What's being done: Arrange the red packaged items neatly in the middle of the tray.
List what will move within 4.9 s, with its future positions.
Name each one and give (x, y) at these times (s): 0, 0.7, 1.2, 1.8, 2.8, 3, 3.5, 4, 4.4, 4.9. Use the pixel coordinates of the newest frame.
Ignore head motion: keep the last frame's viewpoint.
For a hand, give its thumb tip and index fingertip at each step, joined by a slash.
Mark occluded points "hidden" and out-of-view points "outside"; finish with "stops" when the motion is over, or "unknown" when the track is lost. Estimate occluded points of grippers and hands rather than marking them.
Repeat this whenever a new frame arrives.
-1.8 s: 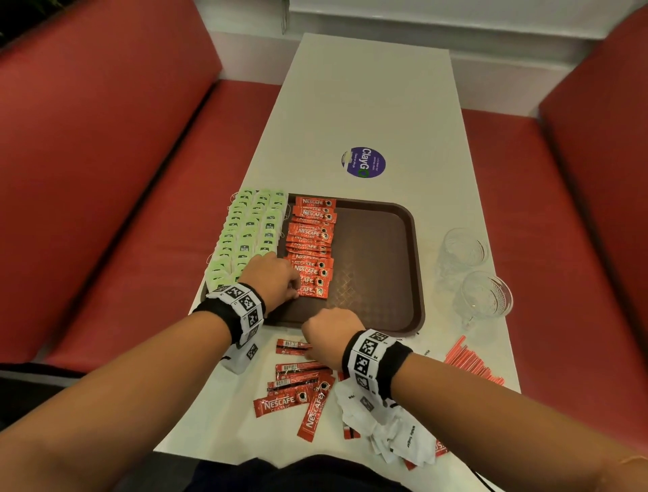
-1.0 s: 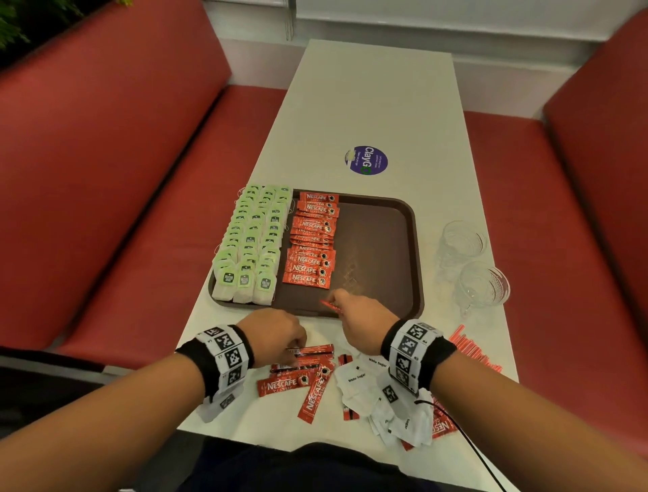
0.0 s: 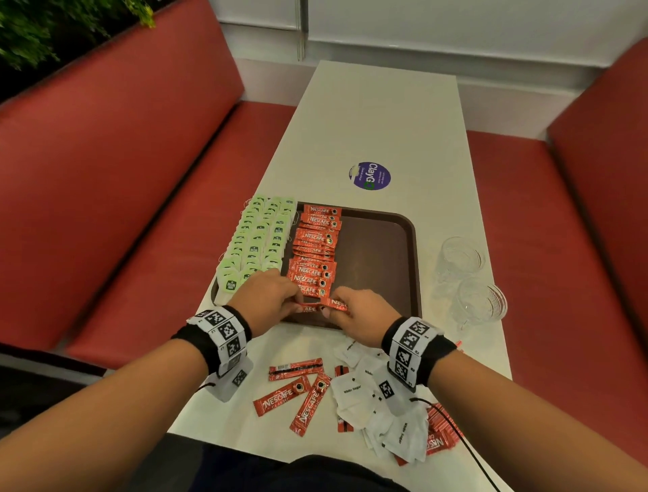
red Nescafe sachet: (334, 303) (343, 299) (324, 304) (311, 309) (311, 299) (311, 299) (311, 299) (311, 299) (311, 299) hidden
red Nescafe sachet: (309, 305) (315, 299) (313, 296) (311, 291) (311, 291) (311, 291) (311, 291) (311, 291) (311, 291) hidden
red Nescafe sachet: (296, 369) (296, 369) (296, 369) (293, 368) (330, 334) (329, 328) (336, 336) (345, 311) (349, 298) (347, 301)
red Nescafe sachet: (280, 396) (280, 396) (280, 396) (280, 396) (280, 396) (286, 391) (303, 350) (319, 311) (310, 308) (311, 312)
left hand: (301, 305)/(300, 302) (306, 298)/(305, 293) (320, 305)/(320, 302) (304, 309)/(305, 296) (303, 333)/(294, 332) (301, 392)/(288, 370) (325, 339)/(320, 327) (313, 305)/(315, 304) (295, 298)/(296, 299) (306, 311)/(303, 302)
right hand: (324, 309)/(328, 310) (347, 303)/(350, 307) (327, 308)/(330, 309) (303, 370)/(307, 354) (353, 333)/(343, 332) (356, 334)/(342, 327) (329, 339)/(339, 346) (338, 314)/(352, 320) (345, 300)/(354, 309) (356, 304)/(354, 310)

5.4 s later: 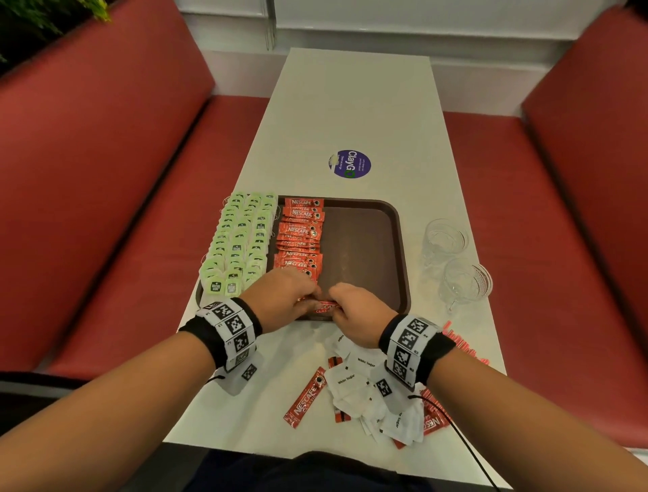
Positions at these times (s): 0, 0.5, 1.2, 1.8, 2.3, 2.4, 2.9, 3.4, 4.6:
red Nescafe sachet: (324, 306) (297, 307) (291, 307) stops
red Nescafe sachet: (305, 397) (305, 397) (305, 399) (296, 356) (297, 295) (299, 296) (300, 295) hidden hidden
red Nescafe sachet: (339, 408) (339, 408) (339, 408) (339, 408) (323, 398) (324, 399) (300, 341) (309, 288) (258, 279)
left hand: (322, 302)/(321, 300) (285, 298)/(280, 300) (313, 400)/(295, 375) (286, 352)/(280, 348) (283, 298)/(283, 300) (286, 299)/(286, 301) (289, 301)/(288, 297) (306, 300)/(292, 303) (275, 290)/(271, 287)
right hand: (331, 306)/(331, 310) (330, 351)/(320, 347) (343, 357)/(329, 362) (323, 392)/(325, 370) (329, 388)/(323, 386) (329, 386)/(323, 385) (306, 345)/(293, 337) (311, 281)/(322, 285) (313, 300)/(320, 299)

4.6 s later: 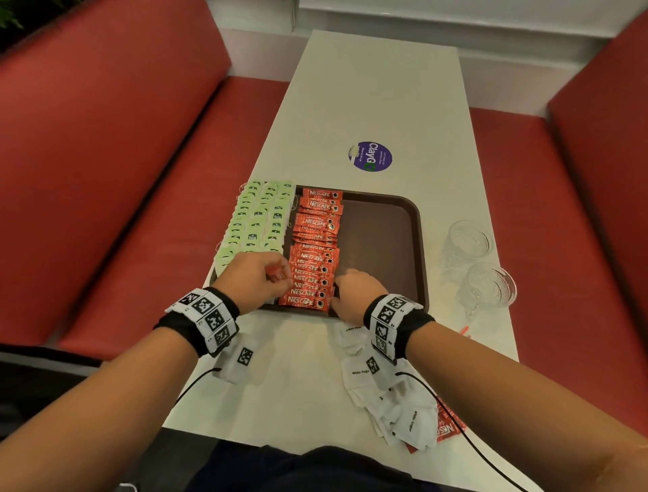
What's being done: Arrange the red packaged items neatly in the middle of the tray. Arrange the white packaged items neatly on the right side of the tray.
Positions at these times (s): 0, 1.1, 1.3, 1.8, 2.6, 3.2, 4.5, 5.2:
red Nescafe sachet: (442, 431) (442, 431) (442, 431) (442, 431) (442, 431) (442, 431) (447, 430) (417, 433)
white sugar packet: hidden hidden hidden hidden hidden hidden (536, 384) (510, 374)
left hand: (292, 284)/(289, 281) (299, 231)/(299, 229) (300, 232)/(301, 232) (307, 213)/(305, 208) (336, 227)/(332, 225) (388, 365)/(390, 344) (447, 442)/(469, 423) (452, 427)/(454, 421)
right hand: (328, 296)/(335, 295) (336, 249)/(342, 255) (335, 249)/(337, 256) (337, 232)/(338, 218) (356, 240)/(356, 226) (416, 350)/(407, 338) (531, 392)/(543, 400) (507, 372)/(534, 397)

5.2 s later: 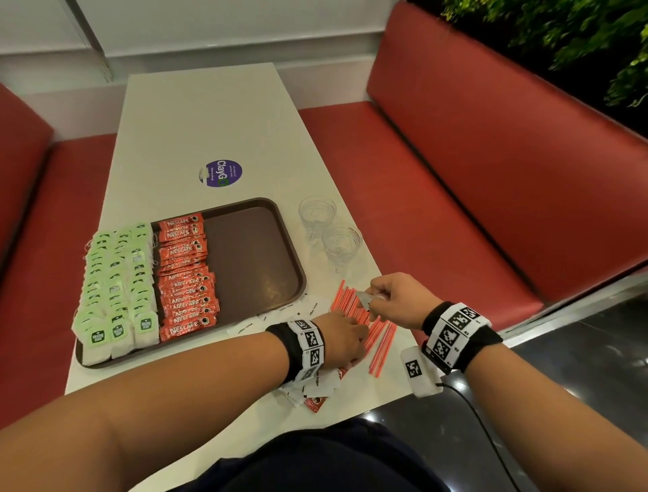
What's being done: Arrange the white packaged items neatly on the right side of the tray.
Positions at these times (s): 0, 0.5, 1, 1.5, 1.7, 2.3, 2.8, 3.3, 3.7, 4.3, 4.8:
red Nescafe sachet: (329, 387) (345, 323) (272, 282) (192, 311) (195, 313) hidden hidden hidden hidden hidden hidden
white sugar packet: (364, 298) (364, 292) (299, 284) (252, 269) (252, 270) (260, 273) (268, 271) (265, 276) (256, 277) (251, 238) (248, 229)
white sugar packet: hidden hidden (241, 334) (241, 334) (241, 334) (245, 336) (242, 340) (233, 346) (232, 293) (206, 245) (220, 216)
left hand: (352, 365)/(353, 360) (345, 307)/(339, 311) (257, 269)/(259, 261) (176, 313)/(179, 312) (185, 325)/(182, 323) (240, 327)/(262, 312) (243, 341)/(258, 316) (244, 336)/(247, 326) (231, 278)/(229, 283) (204, 250)/(204, 232) (216, 217)/(207, 205)
right hand: (363, 298)/(385, 306) (364, 294)/(371, 293) (280, 288)/(283, 292) (255, 265)/(261, 268) (256, 264)/(260, 269) (254, 272)/(261, 271) (274, 270)/(272, 269) (267, 278)/(263, 275) (235, 301)/(241, 286) (247, 235)/(256, 235) (251, 225)/(253, 228)

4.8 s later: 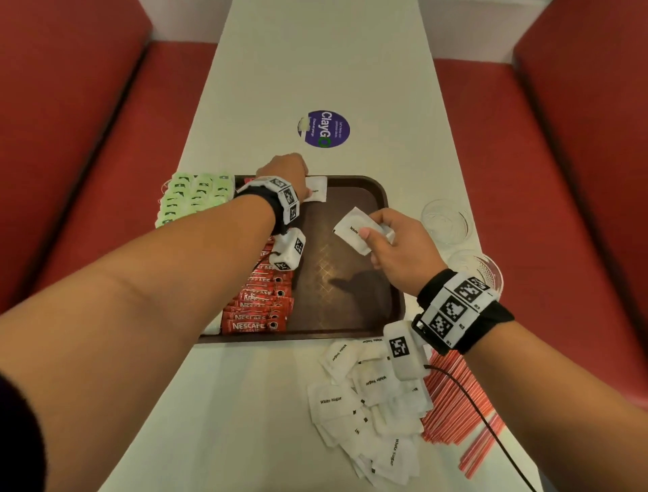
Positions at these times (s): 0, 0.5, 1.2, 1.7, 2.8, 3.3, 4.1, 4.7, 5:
white sugar packet: (356, 229) (351, 224) (367, 232) (361, 246) (314, 206) (327, 204) (318, 209) stops
white sugar packet: hidden (357, 216) (301, 192) (314, 197) stops
white sugar packet: (339, 358) (339, 358) (339, 358) (339, 358) (339, 358) (339, 358) (350, 356) (334, 363) (351, 343)
white sugar packet: hidden hidden hidden hidden (378, 346) (389, 354) (385, 373) (394, 358) (402, 338)
left hand: (310, 189)/(303, 170) (322, 187)/(317, 185) (299, 185)/(293, 179) (312, 194)/(299, 184) (309, 196)/(305, 194) (334, 208)/(327, 197) (340, 364)/(358, 342) (341, 346)/(345, 347) (352, 328)/(351, 333)
right hand: (363, 226)/(362, 229) (360, 219)/(356, 220) (360, 231)/(365, 231) (358, 250)/(356, 248) (360, 301)/(357, 289) (384, 375)/(379, 340) (378, 381)/(375, 357) (402, 357)/(394, 353) (370, 359)/(385, 342)

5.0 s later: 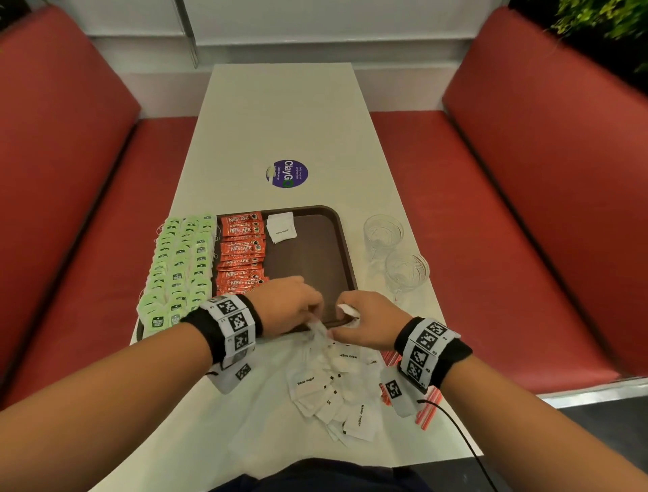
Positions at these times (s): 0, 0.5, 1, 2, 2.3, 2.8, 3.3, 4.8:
white sugar packet: (316, 328) (303, 269) (282, 237) (285, 232) hidden hidden hidden (285, 237)
white sugar packet: (348, 311) (329, 267) (321, 243) (311, 243) (311, 236) (278, 236) (285, 237) (286, 244)
white sugar packet: hidden hidden hidden hidden hidden (327, 343) (327, 343) (344, 314)
left hand: (315, 315)/(314, 319) (300, 278)/(306, 264) (276, 242)/(268, 226) (293, 228)/(291, 222) (314, 239)/(314, 236) (275, 236)/(272, 231) (287, 232)/(277, 221) (336, 308)/(350, 297)
right hand: (329, 334)/(340, 321) (313, 271)/(309, 272) (320, 251)/(321, 252) (318, 245)/(318, 243) (316, 239)/(321, 241) (333, 324)/(340, 310) (342, 366)/(348, 343) (341, 340)/(352, 321)

